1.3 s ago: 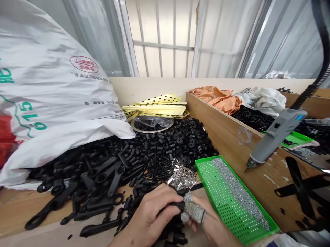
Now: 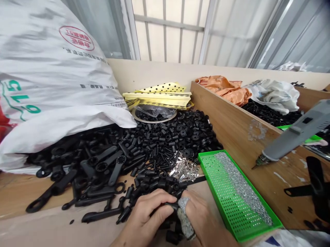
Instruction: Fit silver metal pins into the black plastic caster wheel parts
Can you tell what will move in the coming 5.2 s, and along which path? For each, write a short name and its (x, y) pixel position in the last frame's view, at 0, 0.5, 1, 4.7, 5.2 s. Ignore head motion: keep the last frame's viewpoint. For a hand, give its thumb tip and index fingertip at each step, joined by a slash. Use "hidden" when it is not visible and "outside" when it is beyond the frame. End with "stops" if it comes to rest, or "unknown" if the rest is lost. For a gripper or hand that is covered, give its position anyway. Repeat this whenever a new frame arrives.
black plastic caster sleeve: (173, 206) (172, 198) (171, 195) (170, 190) (164, 193)
left hand: (172, 206)/(179, 207) (171, 197)/(177, 196) (168, 199)/(176, 192) (167, 192)/(173, 188) (158, 195)/(166, 190)
right hand: (181, 224)/(177, 221) (180, 206)/(180, 209) (183, 207)/(176, 190) (180, 200)/(174, 200) (181, 200)/(170, 196)

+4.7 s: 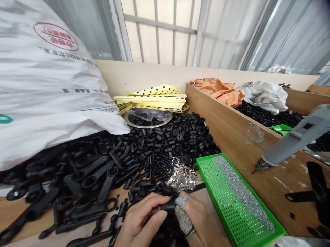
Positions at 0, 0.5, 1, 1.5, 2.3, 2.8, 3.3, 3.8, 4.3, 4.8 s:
black plastic caster sleeve: (169, 207) (162, 209) hidden hidden hidden hidden hidden hidden hidden hidden
black plastic caster sleeve: hidden hidden hidden hidden hidden hidden (138, 157) (152, 162) (163, 183) (168, 204)
thin black stem: hidden hidden hidden hidden hidden (160, 154) (168, 160) (163, 161) hidden hidden
left hand: (165, 210)/(172, 204) (156, 212)/(164, 207) (136, 170)/(141, 170) (142, 160)/(145, 161) (146, 156)/(150, 158) (156, 150)/(160, 151) (138, 159)/(142, 157) (150, 163)/(155, 160) (163, 186)/(168, 184) (166, 208)/(174, 203)
right hand: (180, 217)/(174, 218) (181, 214)/(169, 212) (170, 187)/(166, 187) (171, 189)/(165, 189) (176, 180)/(170, 181) (166, 162)/(164, 165) (174, 158)/(177, 163) (174, 165)/(177, 173) (180, 191)/(173, 193) (181, 202)/(179, 213)

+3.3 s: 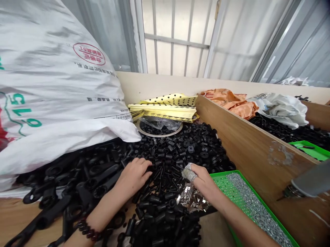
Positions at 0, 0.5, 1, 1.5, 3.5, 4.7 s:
black plastic caster sleeve: (150, 168) (164, 175) (177, 202) (185, 230) (182, 245) hidden
left hand: (150, 170)/(153, 168) (163, 177)/(167, 173) (178, 207)/(184, 204) (183, 236)/(193, 231) outside/(190, 243) (169, 214)/(176, 211)
right hand: (187, 172)/(192, 180) (189, 182)/(193, 192) (197, 213)/(188, 215) (199, 229)/(197, 243) outside (202, 227)/(188, 223)

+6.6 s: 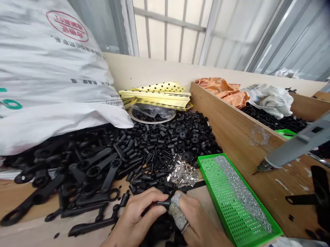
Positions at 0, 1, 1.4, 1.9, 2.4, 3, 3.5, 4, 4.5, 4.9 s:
black plastic caster sleeve: (164, 204) (167, 206) (165, 203) (169, 207) (167, 201) (168, 212) (160, 200) hidden hidden hidden
left hand: (163, 207)/(170, 204) (160, 212)/(171, 205) (164, 204)/(168, 201) (163, 212)/(173, 206) (167, 204)/(170, 201) (168, 214)/(173, 211) (156, 201)/(162, 199) (157, 179)/(160, 179) (173, 160)/(172, 158) (173, 167)/(175, 172)
right hand: (182, 220)/(169, 212) (173, 204)/(168, 214) (177, 217)/(171, 220) (175, 199)/(175, 218) (184, 214)/(171, 208) (180, 230)/(176, 226) (184, 214)/(172, 208) (194, 190)/(185, 189) (195, 180)/(188, 179) (190, 174)/(183, 173)

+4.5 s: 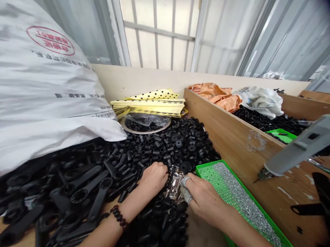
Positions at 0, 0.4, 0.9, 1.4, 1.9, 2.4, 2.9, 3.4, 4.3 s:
black plastic caster sleeve: hidden hidden hidden hidden (178, 188) (174, 201) (174, 207) (177, 217) (179, 218)
left hand: (171, 172)/(169, 169) (170, 181)/(173, 187) (166, 159)/(173, 157) (167, 158)/(173, 158) (177, 184)/(178, 183) (173, 202)/(176, 198) (170, 211)/(178, 206) (175, 210)/(179, 213) (174, 224)/(181, 219)
right hand: (195, 194)/(187, 194) (189, 188)/(181, 188) (199, 192)/(189, 190) (202, 197)/(192, 194) (198, 201)/(186, 201) (191, 211)/(184, 215) (190, 221)/(182, 222) (191, 230)/(186, 228) (193, 237)/(189, 235)

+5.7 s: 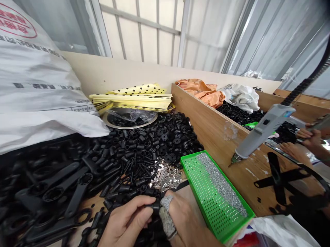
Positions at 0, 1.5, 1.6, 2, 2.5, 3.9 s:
black plastic caster sleeve: (154, 207) (149, 225) (149, 228) hidden hidden hidden
silver metal pin: hidden hidden hidden hidden (163, 168) (164, 160)
left hand: (150, 210)/(156, 204) (146, 233)/(154, 221) (143, 241)/(152, 226) (131, 202)/(137, 198) (148, 171)/(148, 177) (158, 158)/(162, 157)
right hand: (162, 224)/(156, 218) (165, 228)/(154, 214) (164, 230)/(152, 220) (172, 204)/(164, 206) (178, 178)/(170, 179) (178, 171)/(173, 172)

